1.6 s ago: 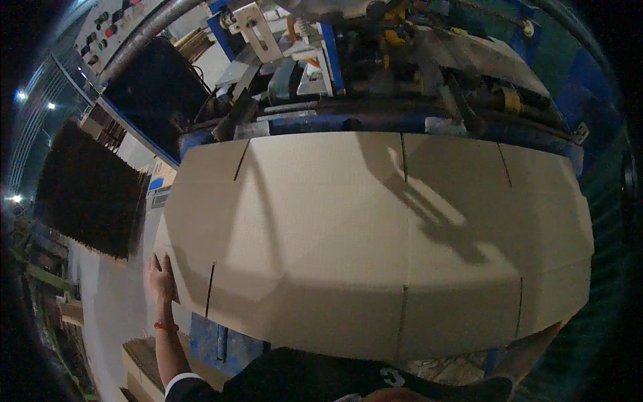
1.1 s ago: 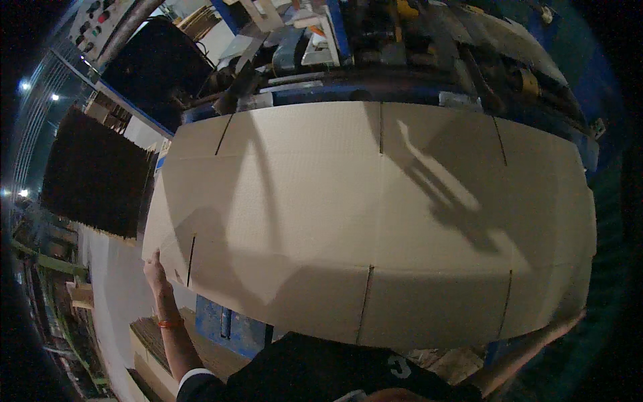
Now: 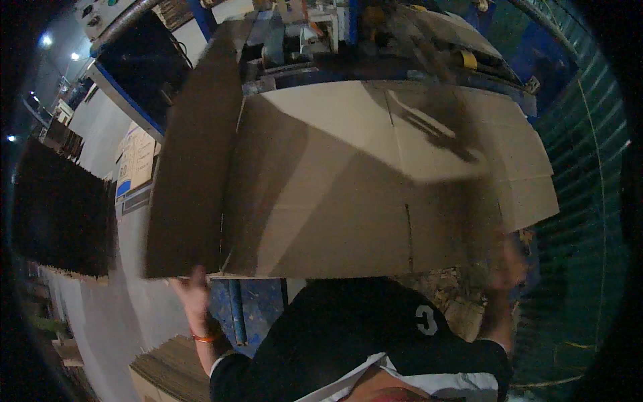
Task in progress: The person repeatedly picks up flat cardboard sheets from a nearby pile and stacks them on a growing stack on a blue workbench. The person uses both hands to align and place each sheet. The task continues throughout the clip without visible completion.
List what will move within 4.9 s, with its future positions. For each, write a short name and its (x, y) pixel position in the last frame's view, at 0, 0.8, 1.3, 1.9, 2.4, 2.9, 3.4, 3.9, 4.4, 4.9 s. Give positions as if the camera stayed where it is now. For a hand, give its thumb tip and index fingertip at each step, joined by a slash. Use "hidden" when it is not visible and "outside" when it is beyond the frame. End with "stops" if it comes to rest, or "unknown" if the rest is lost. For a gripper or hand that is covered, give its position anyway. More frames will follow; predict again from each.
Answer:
slotted brown cardboard sheet: (347, 181) (331, 113) (317, 60) hidden hidden hidden hidden hidden hidden hidden
slotted brown cardboard sheet: (522, 171) (522, 171) (522, 171) (321, 168) (323, 167) (336, 185) (359, 171) (356, 166) (351, 159) (352, 159)
left hand: (194, 259)/(180, 237) (278, 174)/(284, 143) (259, 162)/(222, 139) (163, 222)/(146, 233) (161, 223)/(133, 225) (171, 245)/(163, 231) (262, 248)/(282, 224) (218, 157)/(215, 144) (228, 131)/(231, 137) (236, 137)/(227, 139)
right hand: (494, 244)/(500, 228) (429, 177)/(428, 142) (461, 150)/(456, 129) (527, 187)/(534, 180) (560, 182)/(562, 172) (522, 244)/(531, 232) (465, 248)/(452, 232) (491, 137)/(485, 140) (482, 133)/(485, 133) (479, 137)/(482, 137)

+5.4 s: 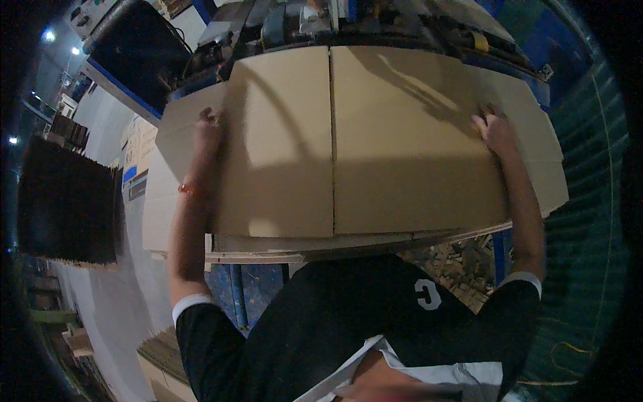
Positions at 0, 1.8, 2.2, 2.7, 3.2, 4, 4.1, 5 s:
slotted brown cardboard sheet: (169, 176) (320, 160) (342, 179) (356, 166) (349, 114) (342, 66) (351, 48) hidden
slotted brown cardboard sheet: hidden hidden hidden (349, 152) (349, 152) (349, 152) (349, 152) (334, 147)
left hand: (224, 113)/(210, 111) (137, 216)/(118, 221) (141, 221)/(139, 214) (262, 243)/(280, 221) (250, 174)/(257, 147) (269, 114)/(265, 84) (248, 133)/(230, 103) (114, 224)/(102, 222)
right hand: (480, 122)/(487, 113) (532, 183)/(549, 184) (569, 209)/(583, 202) (449, 252)/(443, 241) (437, 200)/(434, 160) (429, 111)/(429, 89) (433, 116)/(436, 91) (550, 193)/(556, 190)

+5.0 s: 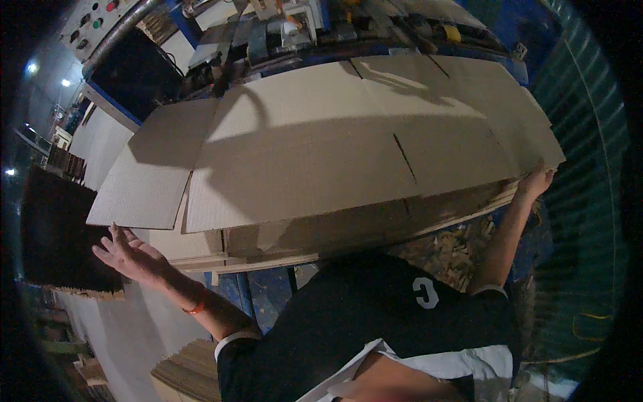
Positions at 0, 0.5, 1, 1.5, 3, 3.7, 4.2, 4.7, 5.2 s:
slotted brown cardboard sheet: (327, 139) (340, 163) (342, 139) (330, 70) hidden hidden hidden hidden hidden
slotted brown cardboard sheet: (337, 229) (337, 229) (337, 229) (337, 229) (337, 159) (339, 105) (327, 41) (327, 41) hidden
slotted brown cardboard sheet: hidden hidden hidden hidden (517, 124) (517, 124) (517, 124) (307, 156) (297, 160)
left hand: (120, 233)/(107, 234) (208, 245)/(200, 233) (257, 223)/(271, 194) (250, 105)/(252, 83) (198, 250)/(189, 237) (256, 191)/(256, 156) (232, 142)/(204, 117) (184, 226)/(164, 241) (163, 222)/(157, 222)
right hand: (542, 158)/(548, 154) (485, 220)/(486, 208) (451, 203)/(446, 184) (408, 96)/(410, 83) (499, 220)/(503, 209) (436, 157)/(432, 134) (446, 105)/(453, 80) (534, 148)/(543, 145) (571, 146)/(573, 138)

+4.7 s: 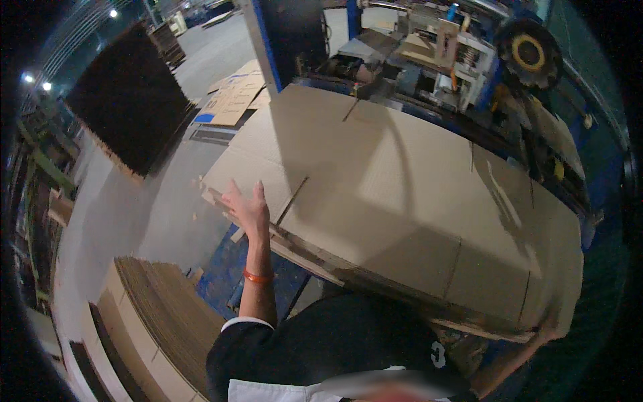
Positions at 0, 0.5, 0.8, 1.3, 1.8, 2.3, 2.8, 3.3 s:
slotted brown cardboard sheet: (402, 206) (406, 212) (434, 239) (450, 208) (468, 156) (418, 64) hidden hidden
slotted brown cardboard sheet: hidden (277, 154) (277, 154) (277, 154) (277, 154) (410, 210) (385, 215) (422, 223)
left hand: (257, 184)/(227, 181) (244, 168)/(236, 163) (288, 225)/(298, 207) (328, 227)/(355, 215) (379, 138)/(391, 111) (259, 189)/(220, 191) (236, 167)/(198, 163) (264, 201)/(265, 185)
right hand: (556, 310)/(564, 313) (582, 327)/(588, 321) (475, 342)/(479, 331) (467, 304)/(470, 285) (492, 213)/(501, 192) (549, 292)/(563, 289) (568, 301)/(575, 301) (542, 344)/(556, 336)

